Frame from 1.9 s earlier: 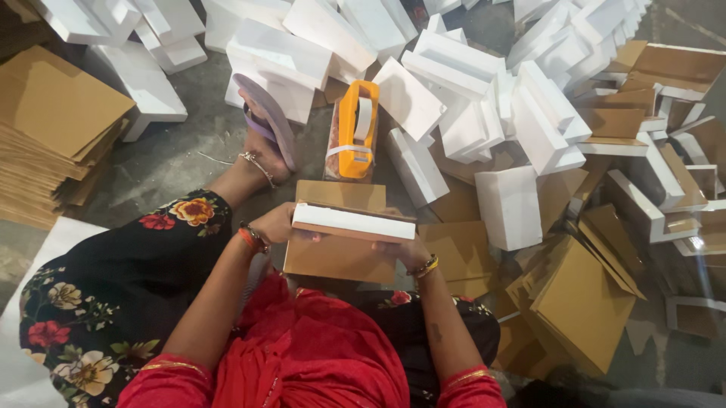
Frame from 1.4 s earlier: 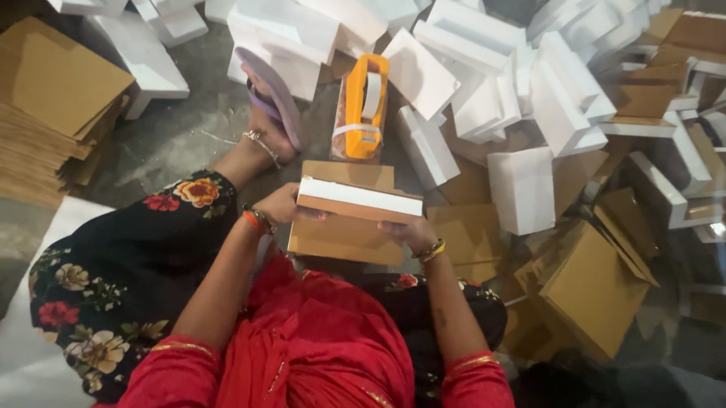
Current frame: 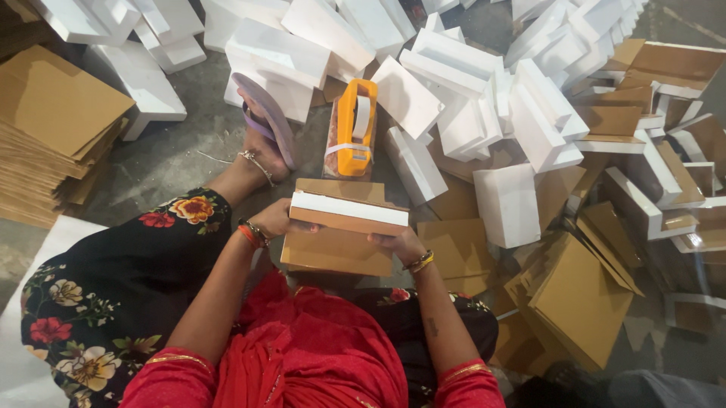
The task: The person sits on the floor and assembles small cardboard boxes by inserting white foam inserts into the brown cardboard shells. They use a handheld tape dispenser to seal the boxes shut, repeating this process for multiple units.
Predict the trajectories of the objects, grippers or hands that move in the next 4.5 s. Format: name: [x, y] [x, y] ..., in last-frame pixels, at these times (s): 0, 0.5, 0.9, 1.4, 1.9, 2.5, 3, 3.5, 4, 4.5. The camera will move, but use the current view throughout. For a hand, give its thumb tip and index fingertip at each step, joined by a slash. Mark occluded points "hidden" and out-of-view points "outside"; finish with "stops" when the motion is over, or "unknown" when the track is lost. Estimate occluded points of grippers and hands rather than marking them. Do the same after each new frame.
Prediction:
white foam corner piece with brown cardboard covering: [348, 215] [338, 219] [330, 231] [329, 233] [332, 227] stops
left hand: [314, 231]/[318, 217] [301, 217]/[285, 163] [351, 232]/[354, 210] [340, 231]/[350, 212] [353, 229]/[365, 206] [354, 229]/[361, 207] [355, 229]/[361, 207] [353, 227]/[362, 207] [356, 228]/[361, 207] [348, 227]/[359, 204]
right hand: [370, 238]/[371, 219] [361, 239]/[363, 222] [358, 228]/[356, 222] [366, 221]/[363, 207] [372, 219]/[368, 211] [372, 217]/[369, 210] [372, 217]/[368, 210] [372, 217]/[368, 210] [371, 217]/[367, 209] [390, 183]/[382, 181]

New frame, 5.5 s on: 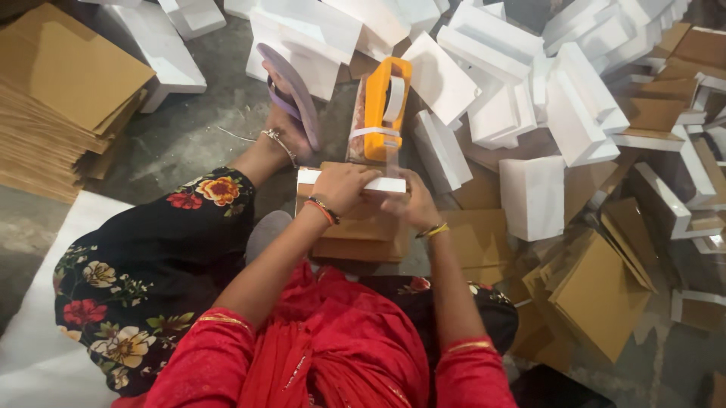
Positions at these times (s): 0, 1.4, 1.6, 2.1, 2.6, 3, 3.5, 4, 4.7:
white foam corner piece with brown cardboard covering: [352, 197] [355, 195] [354, 192] [396, 201] [407, 207] [407, 207] [408, 204] [424, 211] [415, 195]
left hand: [366, 193]/[377, 175] [365, 198]/[378, 177] [320, 184]/[321, 164] [367, 194]/[370, 173] [373, 201]/[378, 173] [384, 206]/[379, 181] [385, 208]/[385, 186] [397, 215]/[403, 201] [381, 197]/[388, 160]
right hand: [390, 195]/[395, 173] [388, 199]/[387, 181] [394, 205]/[395, 180] [388, 121]/[389, 128] [387, 205]/[385, 211] [373, 225]/[375, 226] [384, 161]/[394, 164] [435, 204]/[427, 201] [401, 248]/[415, 196]

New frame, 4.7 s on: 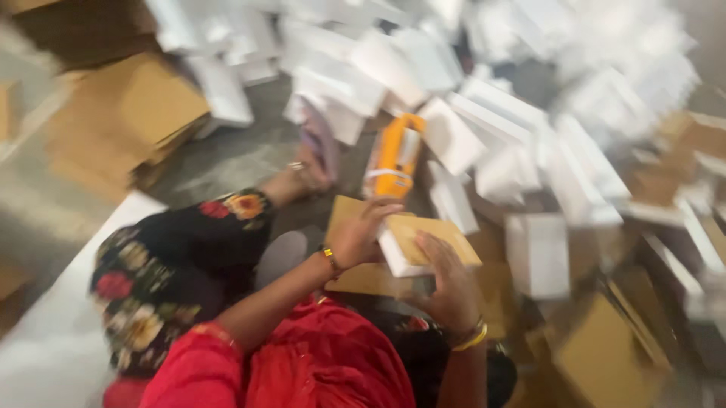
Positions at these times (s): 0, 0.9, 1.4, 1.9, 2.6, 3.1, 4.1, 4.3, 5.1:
white foam corner piece with brown cardboard covering: [422, 244] [354, 218] [359, 225] [356, 228] [359, 226] [389, 244] [418, 253] [418, 248] [410, 291]
left hand: [390, 242]/[401, 209] [378, 216]/[385, 203] [378, 216]/[385, 201] [370, 213]/[384, 206] [373, 214]/[387, 205] [360, 228]/[371, 209] [390, 243]/[387, 224] [388, 245]/[386, 227] [407, 280]/[421, 257]
right hand: [403, 292]/[422, 244] [419, 177]/[410, 173] [402, 230]/[400, 238] [400, 200]/[393, 199] [404, 206]/[397, 208] [404, 170]/[408, 182] [412, 210]/[416, 214] [395, 192]/[403, 199] [409, 262]/[427, 237]

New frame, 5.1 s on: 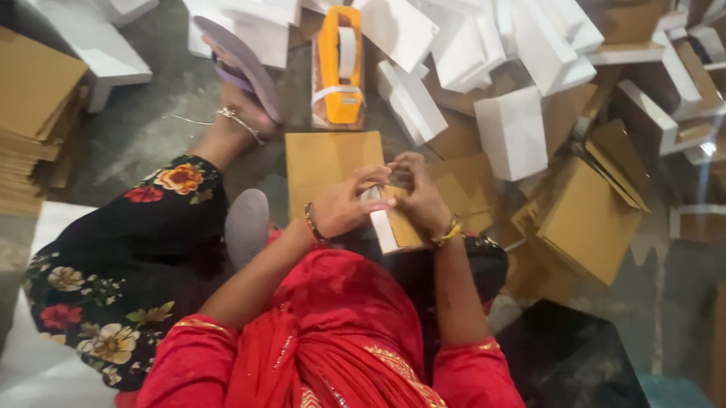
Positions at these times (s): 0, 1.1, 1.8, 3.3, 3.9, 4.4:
white foam corner piece with brown cardboard covering: [397, 219] [547, 123] stops
white L-shaped foam piece: [512, 133] [502, 138] [350, 198] [337, 183] [336, 181] [330, 172]
folded brown cardboard sheet: [459, 190] [459, 190] [459, 190] [459, 190] [434, 195] [314, 217]
left hand: [386, 216]/[393, 189] [301, 173]/[287, 138] [305, 169]/[292, 136] [311, 177]/[314, 155] [313, 176]/[317, 151] [311, 179]/[313, 156]
right hand: [384, 195]/[397, 162] [498, 150]/[542, 145] [356, 238]/[342, 213] [452, 175]/[460, 144] [453, 183]/[463, 162] [342, 200]/[329, 174]

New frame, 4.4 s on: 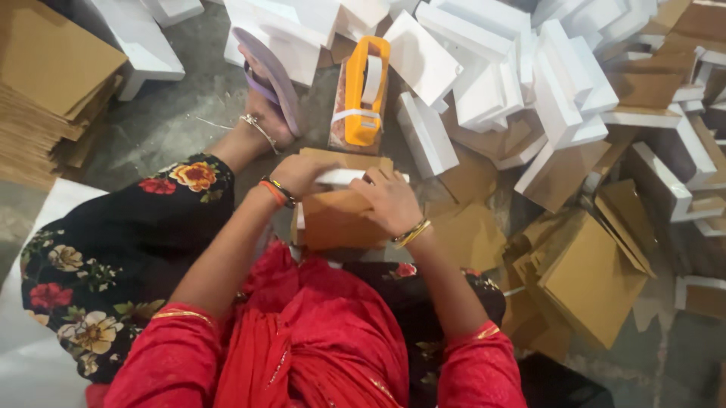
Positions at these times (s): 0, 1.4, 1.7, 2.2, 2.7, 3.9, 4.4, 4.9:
white L-shaped foam piece: [349, 184] [360, 184] [353, 178] [339, 159] [340, 160] [345, 159] [346, 161] [372, 151]
brown cardboard sheet: [346, 181] [357, 175] [353, 171] [339, 158] [340, 160] [345, 159] [346, 161] [372, 151]
folded brown cardboard sheet: [343, 218] [353, 198] [345, 203] [331, 186] [325, 192] [334, 187] [336, 187] [361, 178]
left hand: [331, 187]/[336, 166] [325, 200]/[329, 159] [318, 190]/[319, 173] [352, 168]/[360, 146] [349, 169]/[357, 151] [345, 165]/[359, 150] [341, 166]/[350, 148] [330, 159]/[329, 142]
right hand: [360, 211]/[352, 185] [378, 206]/[384, 186] [376, 195]/[384, 178] [372, 172]/[373, 155] [389, 110]/[390, 127] [379, 158]/[378, 158] [371, 181]/[372, 164] [396, 109]/[396, 111]

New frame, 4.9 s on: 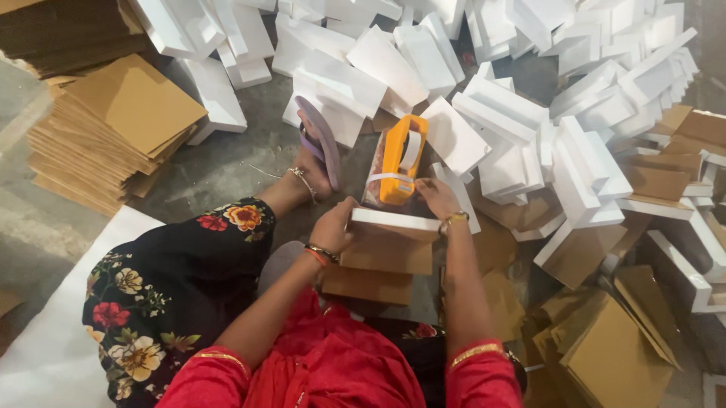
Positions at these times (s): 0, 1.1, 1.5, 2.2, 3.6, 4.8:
white L-shaped foam piece: [396, 222] [426, 253] [427, 250] [412, 285] [358, 219] [358, 218]
brown cardboard sheet: [396, 222] [426, 253] [427, 250] [426, 276] [354, 228] [354, 227]
folded brown cardboard sheet: [386, 249] [415, 278] [410, 276] [387, 282] [348, 247] [347, 246]
left hand: [355, 226]/[356, 210] [380, 254]/[389, 230] [381, 258]/[377, 239] [392, 272]/[398, 258] [378, 233]/[388, 216] [374, 234]/[381, 214]
right hand: [418, 182]/[417, 183] [388, 268]/[387, 268] [406, 236]/[405, 235] [415, 292]/[412, 263] [403, 177]/[402, 178] [389, 214]/[392, 219]

